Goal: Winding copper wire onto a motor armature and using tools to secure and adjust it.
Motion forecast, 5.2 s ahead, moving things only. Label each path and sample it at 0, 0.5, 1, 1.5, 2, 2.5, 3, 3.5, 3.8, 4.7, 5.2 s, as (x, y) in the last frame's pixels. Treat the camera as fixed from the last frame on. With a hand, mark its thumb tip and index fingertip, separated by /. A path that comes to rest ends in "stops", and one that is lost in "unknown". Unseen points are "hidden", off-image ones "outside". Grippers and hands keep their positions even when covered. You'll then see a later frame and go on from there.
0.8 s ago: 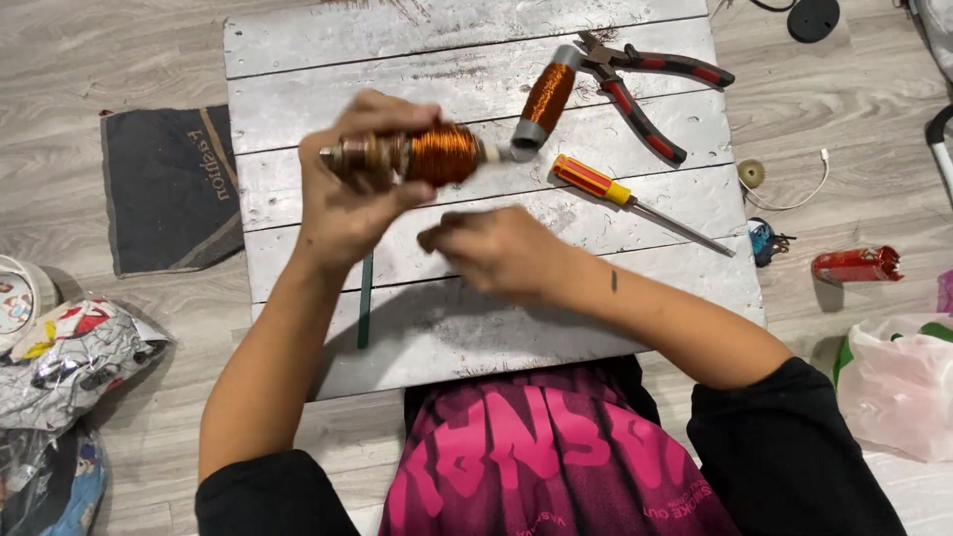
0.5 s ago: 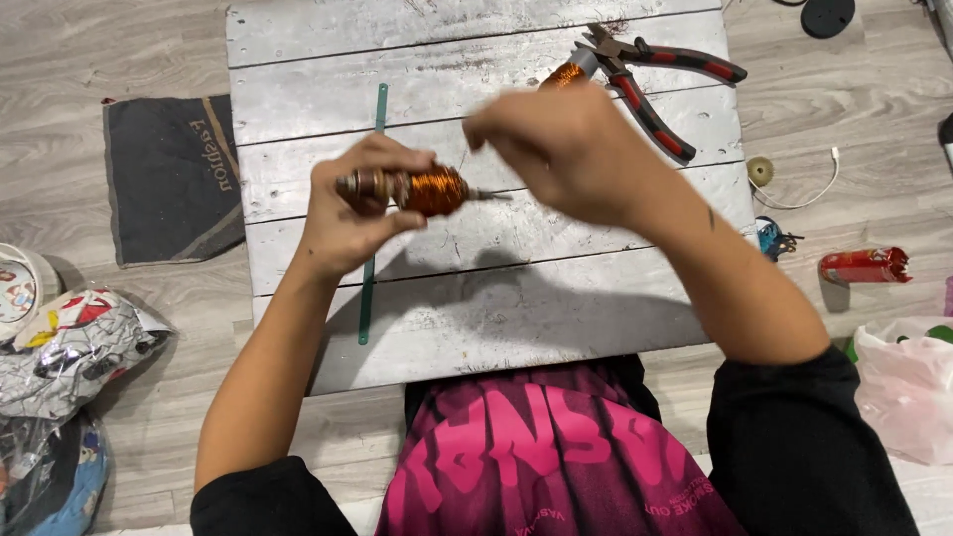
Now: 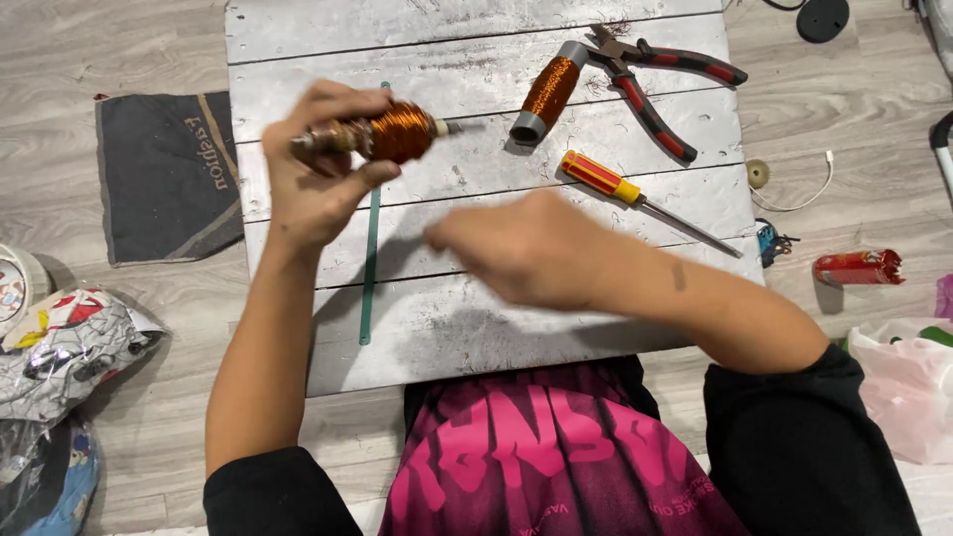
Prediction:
copper-wound motor armature: (384, 134) (374, 118) (363, 135) (370, 154) (416, 188) (417, 172) (366, 123) (400, 186) (412, 161) (381, 163) (415, 182)
gray spool of copper wire: (549, 92) (549, 92) (549, 99) (525, 106) (470, 112) (468, 95) (468, 107) (478, 106) (467, 121) (429, 123) (431, 134)
left hand: (402, 176)/(382, 111) (387, 162)/(370, 94) (375, 181)/(353, 110) (363, 194)/(348, 127) (401, 227)/(398, 161) (427, 212)/(416, 155) (384, 162)/(361, 99) (393, 220)/(379, 160) (415, 197)/(407, 137) (374, 204)/(360, 136) (405, 217)/(404, 155)
right hand: (462, 239)/(440, 233) (436, 261)/(428, 237) (437, 211)/(426, 209) (448, 173)/(428, 174) (469, 134)/(450, 136) (462, 143)/(441, 130) (407, 231)/(399, 227) (428, 194)/(417, 193) (458, 157)/(443, 158) (435, 192)/(413, 188) (468, 111)/(454, 119)

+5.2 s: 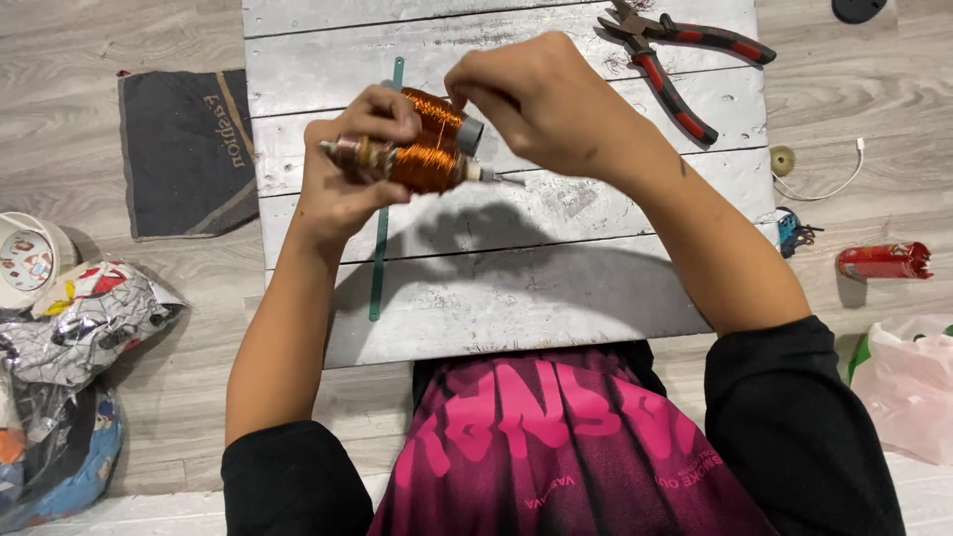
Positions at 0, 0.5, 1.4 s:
copper-wound motor armature: (417, 167) (406, 125) (406, 163)
gray spool of copper wire: (433, 118) (424, 162) (395, 202)
left hand: (406, 203)/(405, 139) (422, 165)/(407, 103) (391, 205)/(392, 143)
right hand: (471, 94)/(457, 103) (464, 151)/(451, 159) (448, 135)/(433, 144)

